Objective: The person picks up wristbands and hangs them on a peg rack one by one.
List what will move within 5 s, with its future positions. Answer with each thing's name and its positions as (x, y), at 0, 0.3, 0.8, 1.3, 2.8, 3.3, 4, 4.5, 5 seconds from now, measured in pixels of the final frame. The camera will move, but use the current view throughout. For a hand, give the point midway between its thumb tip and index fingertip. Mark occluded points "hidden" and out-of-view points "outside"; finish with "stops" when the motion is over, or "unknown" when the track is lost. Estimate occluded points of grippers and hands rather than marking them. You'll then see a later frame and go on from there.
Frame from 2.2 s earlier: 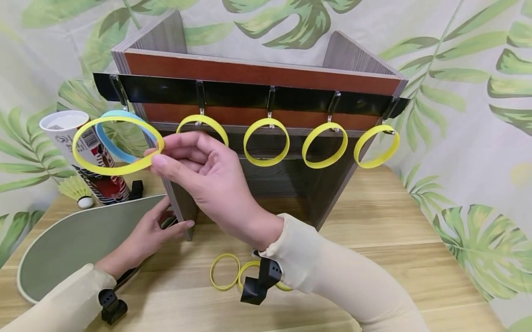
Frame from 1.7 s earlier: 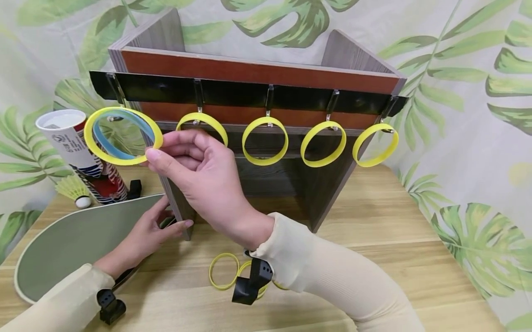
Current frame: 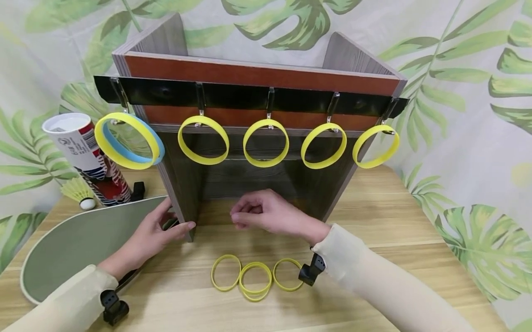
yellow silicone wristband: (255, 279) (255, 279) (255, 279) (254, 277) (230, 257) (204, 216) (200, 145) (210, 138) (207, 143)
right hand: (224, 220) (241, 243) (251, 262) (253, 261) (234, 242) (220, 204) (221, 155) (222, 152) (217, 158)

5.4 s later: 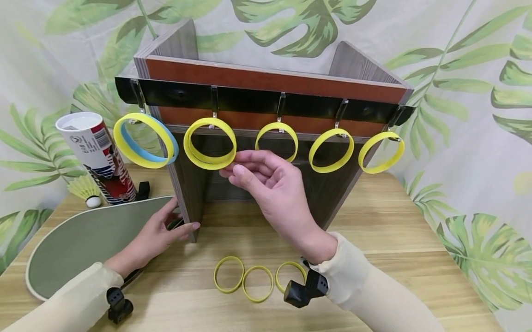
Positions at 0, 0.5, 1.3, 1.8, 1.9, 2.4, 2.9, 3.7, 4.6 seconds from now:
yellow silicone wristband: (258, 284) (258, 284) (258, 284) (258, 284) (258, 285) (257, 284) (256, 281) (243, 232) (275, 151)
right hand: (224, 166) (216, 195) (244, 261) (249, 268) (249, 267) (247, 266) (251, 265) (251, 217) (286, 158)

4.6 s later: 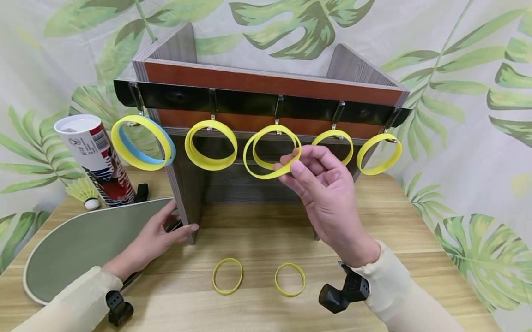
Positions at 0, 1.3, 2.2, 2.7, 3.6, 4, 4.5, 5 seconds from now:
yellow silicone wristband: (228, 276) (228, 276) (228, 276) (228, 276) (227, 279) (227, 283) (228, 281) (240, 262)
right hand: (283, 160) (268, 174) (221, 243) (220, 257) (220, 262) (222, 267) (225, 263) (241, 246)

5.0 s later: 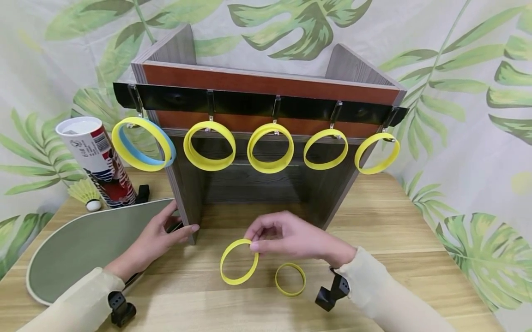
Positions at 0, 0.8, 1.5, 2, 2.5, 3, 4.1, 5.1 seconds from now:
yellow silicone wristband: (239, 262) (289, 192) (332, 146) (329, 150) stops
right hand: (240, 246) (301, 185) (341, 151) (335, 156) (324, 168) (302, 202) (279, 265) (289, 265)

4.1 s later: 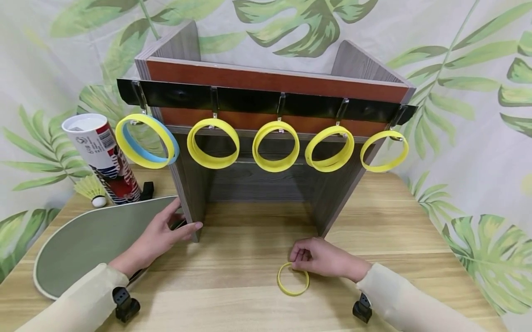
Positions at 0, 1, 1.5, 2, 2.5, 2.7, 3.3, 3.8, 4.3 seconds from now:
yellow silicone wristband: (293, 279) (299, 280) (315, 249) (349, 199) (397, 149) (400, 146) (387, 153) (383, 153) (383, 152)
right hand: (282, 264) (292, 265) (313, 237) (355, 192) (405, 152) (408, 148) (389, 158) (384, 163) (375, 170)

